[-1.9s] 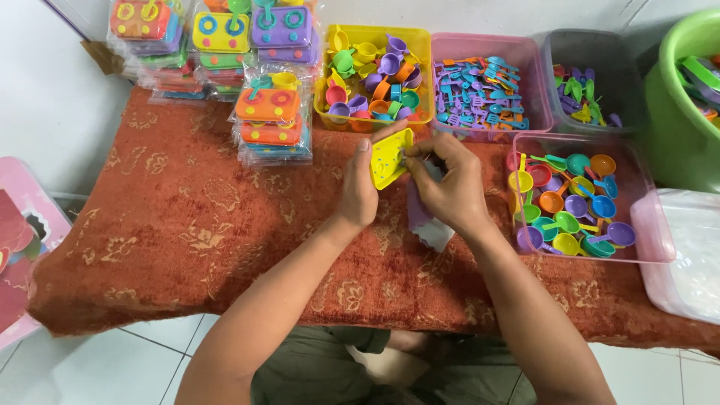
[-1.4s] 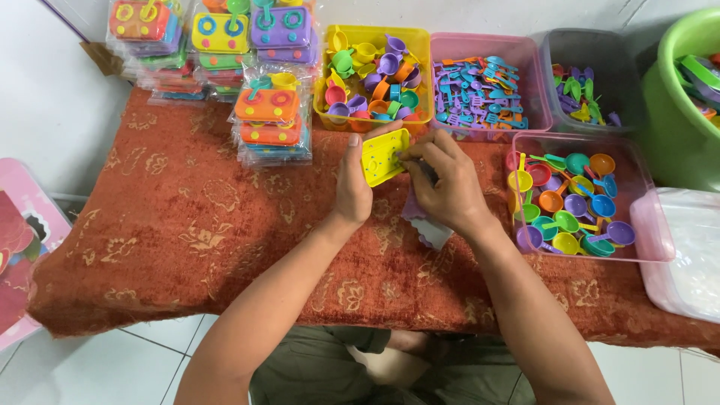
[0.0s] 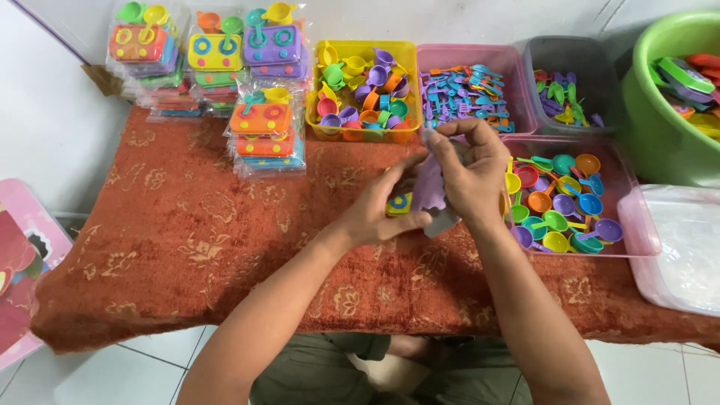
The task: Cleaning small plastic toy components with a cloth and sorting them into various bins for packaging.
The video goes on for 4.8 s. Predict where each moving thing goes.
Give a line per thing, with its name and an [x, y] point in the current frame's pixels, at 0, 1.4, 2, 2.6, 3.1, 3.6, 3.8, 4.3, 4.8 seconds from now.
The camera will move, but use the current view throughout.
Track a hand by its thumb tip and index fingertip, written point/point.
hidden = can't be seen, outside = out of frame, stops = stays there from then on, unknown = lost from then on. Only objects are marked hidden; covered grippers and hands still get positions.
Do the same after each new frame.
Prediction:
purple cleaning cloth: [433, 187] [406, 229] [398, 162] [373, 163] [379, 163] [382, 165] [382, 166] [383, 166] [380, 156]
pair of small purple toy pieces: hidden hidden [451, 110] [399, 148] [394, 155] [398, 153] [397, 156] [396, 155] [378, 172]
left hand: [435, 226]/[429, 153] [404, 187]/[399, 209] [368, 129]/[382, 130] [354, 140]/[375, 133] [365, 152]/[389, 146] [366, 148]/[390, 145] [368, 149]/[390, 147] [370, 149]/[392, 151] [368, 157]/[386, 160]
right hand: [432, 136]/[440, 129] [553, 117]/[558, 109] [440, 123]/[443, 102] [394, 165]/[391, 153] [397, 166]/[387, 160] [410, 160]/[400, 159] [409, 163]/[399, 160] [407, 163]/[396, 158] [388, 174]/[377, 166]

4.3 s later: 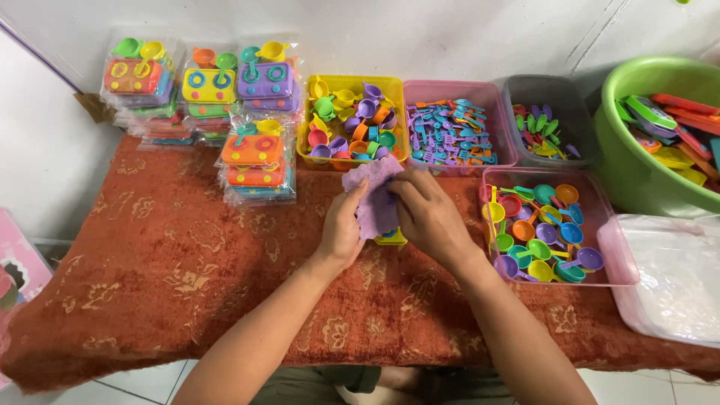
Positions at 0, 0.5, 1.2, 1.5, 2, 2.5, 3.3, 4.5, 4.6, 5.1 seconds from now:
pair of small purple toy pieces: [387, 185] [370, 201] [379, 189] [379, 198] [376, 183] [364, 177] [388, 198] [385, 173] stops
left hand: [363, 179]/[384, 180] [361, 185]/[378, 188] [367, 177]/[379, 178] [375, 181]/[376, 177] [362, 171]/[363, 163] [345, 172]/[352, 154] [384, 181]/[375, 170] [387, 185]/[381, 173] stops
right hand: [398, 192]/[387, 188] [380, 203]/[369, 196] [387, 190]/[380, 188] [388, 189]/[383, 186] [420, 164]/[415, 162] [421, 160]/[401, 183] [402, 188]/[391, 172] [391, 197]/[390, 189] [396, 197]/[392, 188] [403, 186]/[389, 178]

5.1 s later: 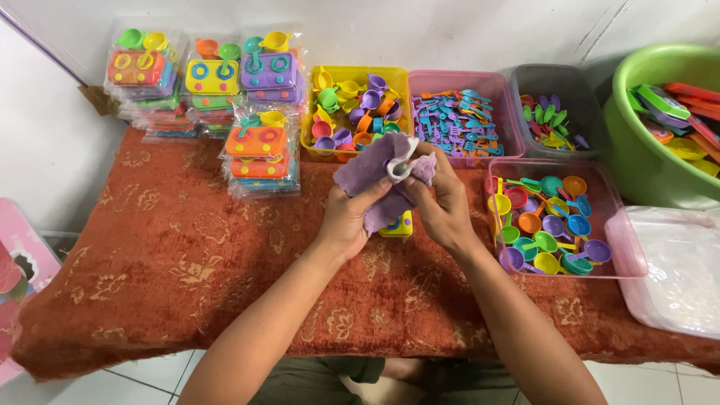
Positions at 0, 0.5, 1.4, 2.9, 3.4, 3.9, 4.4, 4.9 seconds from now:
purple cleaning cloth: [382, 175] [387, 177] [385, 179] [361, 177] [373, 177] [374, 180] [378, 178] [368, 183]
pair of small purple toy pieces: [388, 165] [388, 167] [398, 173] [429, 194] [425, 216] [425, 216] [425, 216] hidden
pair of small purple toy utensils: hidden hidden hidden hidden hidden hidden [473, 125] [379, 169]
left hand: [393, 178]/[385, 165] [383, 175]/[380, 165] [366, 178]/[386, 172] [342, 149]/[344, 145] [365, 166]/[358, 158] [364, 165]/[360, 158] [369, 163]/[368, 156] [369, 162]/[374, 162]
right hand: [407, 178]/[393, 169] [412, 175]/[405, 147] [406, 177]/[401, 177] [439, 198]/[434, 188] [568, 107]/[567, 106] [565, 129]/[561, 128] [467, 135]/[467, 115] [385, 177]/[378, 172]

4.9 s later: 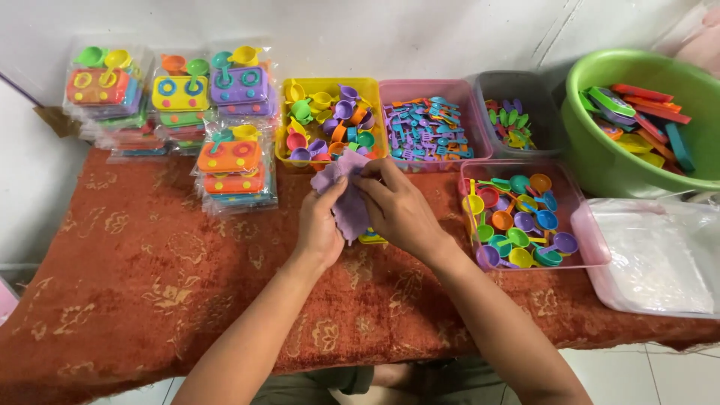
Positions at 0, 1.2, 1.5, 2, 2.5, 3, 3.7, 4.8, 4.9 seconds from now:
left hand: [346, 174]/[351, 173] [348, 175]/[353, 186] [348, 176]/[354, 186] [350, 176]/[355, 187] [347, 177]/[351, 189] [346, 175]/[350, 192] [361, 181]/[360, 180] [353, 205]/[339, 218] [357, 204]/[340, 211]
right hand: [363, 187]/[356, 183] [371, 188]/[362, 186] [371, 190]/[362, 188] [373, 186]/[364, 179] [364, 193]/[352, 188] [372, 185]/[366, 177] [369, 187]/[360, 181] [286, 242]/[306, 245] [286, 241]/[306, 244]

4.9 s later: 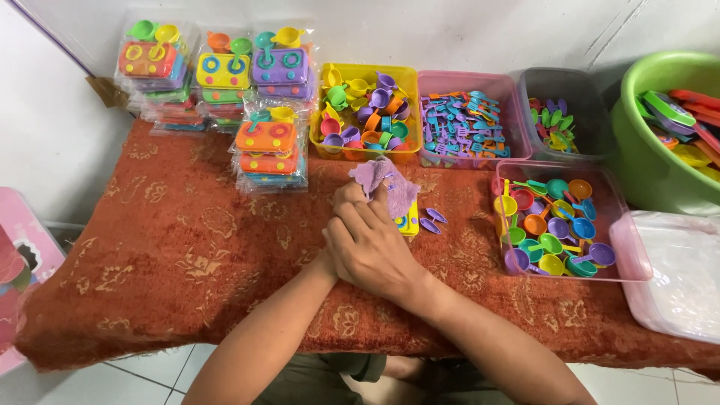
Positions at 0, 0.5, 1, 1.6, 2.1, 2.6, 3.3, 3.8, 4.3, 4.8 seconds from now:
left hand: [386, 194]/[369, 199] [384, 195]/[370, 203] [384, 191]/[367, 195] [378, 196]/[360, 204] [380, 195]/[361, 209] [391, 179]/[394, 180] [385, 169]/[390, 177] [392, 168]/[395, 180] [397, 158]/[390, 193] [399, 161]/[396, 192]
right hand: [317, 224]/[336, 229] [324, 226]/[340, 231] [321, 229]/[334, 231] [322, 226]/[340, 227] [319, 226]/[340, 228] [396, 183]/[390, 179] [406, 174]/[398, 168] [397, 186]/[395, 175] [400, 186]/[401, 176] [401, 182]/[400, 178]

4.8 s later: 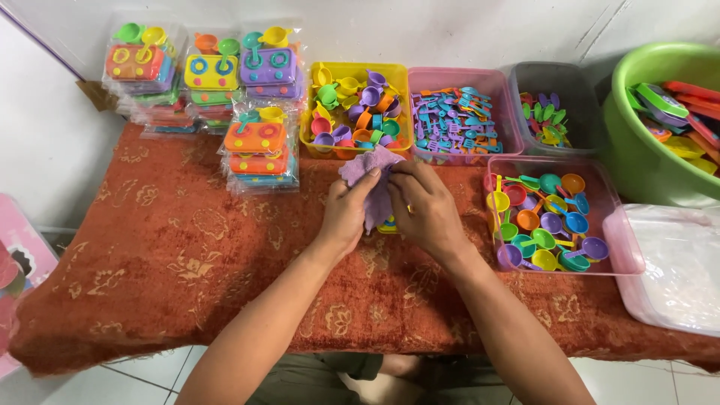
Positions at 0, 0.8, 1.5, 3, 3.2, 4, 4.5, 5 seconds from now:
purple cleaning cloth: [374, 186] [364, 178] [360, 169] [353, 182] [353, 179] [390, 176] [394, 180] [378, 182]
pair of small purple toy utensils: [388, 173] [412, 193] [411, 207] [411, 207] hidden hidden hidden hidden
blue toy utensil set: hidden hidden hidden [362, 171] [360, 168] [377, 172] [381, 182] [376, 191]
left hand: [386, 161]/[383, 191] [347, 155]/[350, 156] [351, 146]/[352, 139] [357, 162]/[349, 159] [354, 162]/[346, 156] [376, 156]/[364, 154] [383, 170]/[369, 160] [387, 172]/[372, 172]
right hand: [389, 181]/[388, 178] [426, 196]/[425, 194] [484, 116]/[483, 107] [406, 163]/[408, 157] [400, 212]/[397, 218] [398, 181]/[398, 181] [402, 172]/[404, 173] [405, 173]/[408, 170]

